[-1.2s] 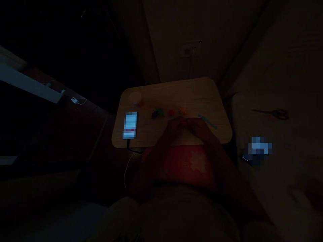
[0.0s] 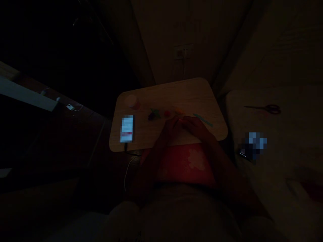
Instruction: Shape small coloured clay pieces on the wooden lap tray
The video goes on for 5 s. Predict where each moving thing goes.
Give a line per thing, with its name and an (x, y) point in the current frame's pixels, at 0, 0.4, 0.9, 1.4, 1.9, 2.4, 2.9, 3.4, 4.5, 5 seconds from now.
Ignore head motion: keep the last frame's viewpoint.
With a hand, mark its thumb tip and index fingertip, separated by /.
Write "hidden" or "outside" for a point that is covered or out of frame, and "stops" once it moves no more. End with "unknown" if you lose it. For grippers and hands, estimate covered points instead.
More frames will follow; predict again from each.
left hand: (183, 120)/(180, 126) (185, 123)/(183, 127) (187, 123)/(183, 128) (186, 125)/(186, 120) (186, 125)/(185, 119) (186, 125)/(184, 123) (184, 124)/(183, 124) (183, 123)/(181, 121) (183, 122)/(183, 128) (185, 122)/(180, 126)
right hand: (181, 121)/(185, 128) (181, 123)/(187, 129) (182, 124)/(187, 129) (181, 122)/(183, 128) (180, 123)/(180, 125) (180, 125)/(181, 126) (182, 122)/(181, 126) (182, 122)/(180, 123) (179, 124)/(183, 128) (180, 123)/(183, 127)

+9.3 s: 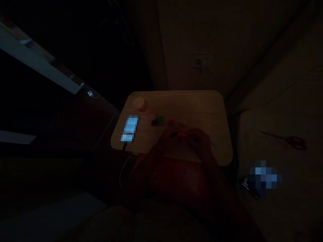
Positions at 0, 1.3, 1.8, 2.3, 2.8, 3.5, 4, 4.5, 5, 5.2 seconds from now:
pinkish-red clay piece: (183, 134) (182, 134) (184, 133) (185, 134) (182, 135) (183, 137) (136, 104) (133, 100) (131, 96) (129, 99)
left hand: (186, 135)/(184, 137) (186, 135)/(184, 135) (183, 131)/(183, 132) (185, 134)/(183, 134) (186, 136)/(185, 133) (186, 138)/(187, 138) (138, 105)/(139, 104) (138, 102)/(136, 102) (132, 97)/(129, 96) (130, 97)/(124, 97)
right hand: (184, 136)/(185, 137) (186, 134)/(185, 140) (188, 134)/(188, 140) (187, 137)/(186, 133) (185, 135)/(183, 139) (184, 137)/(186, 144) (184, 137)/(183, 140) stops

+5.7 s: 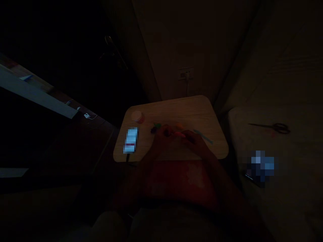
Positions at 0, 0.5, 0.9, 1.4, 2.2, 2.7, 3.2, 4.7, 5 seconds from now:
pinkish-red clay piece: (179, 134) (184, 134) (182, 134) (185, 135) (186, 137) (186, 140) (186, 142) (187, 137) (187, 137)
left hand: (180, 133)/(167, 136) (186, 134)/(184, 136) (182, 131)/(184, 130) (185, 135)/(189, 130) (188, 137)/(191, 133) (191, 143)/(193, 138) (189, 143)/(192, 139) (187, 137)/(190, 134) (186, 137)/(187, 133)
right hand: (181, 139)/(180, 138) (185, 134)/(186, 142) (182, 135)/(181, 142) (183, 135)/(183, 141) (185, 136)/(186, 145) (184, 139)/(180, 144) (184, 140)/(182, 145) unknown

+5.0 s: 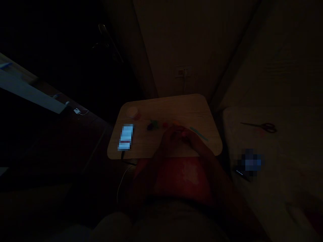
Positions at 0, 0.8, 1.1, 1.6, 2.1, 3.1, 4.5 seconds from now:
left hand: (183, 135)/(183, 131) (185, 135)/(182, 139) (184, 135)/(184, 139) (183, 135)/(183, 140) (179, 131)/(182, 137) (182, 134)/(179, 141) (182, 132)/(181, 133)
right hand: (183, 132)/(181, 136) (181, 133)/(181, 140) (181, 134)/(183, 141) (181, 134)/(186, 144) (186, 131)/(183, 137) stops

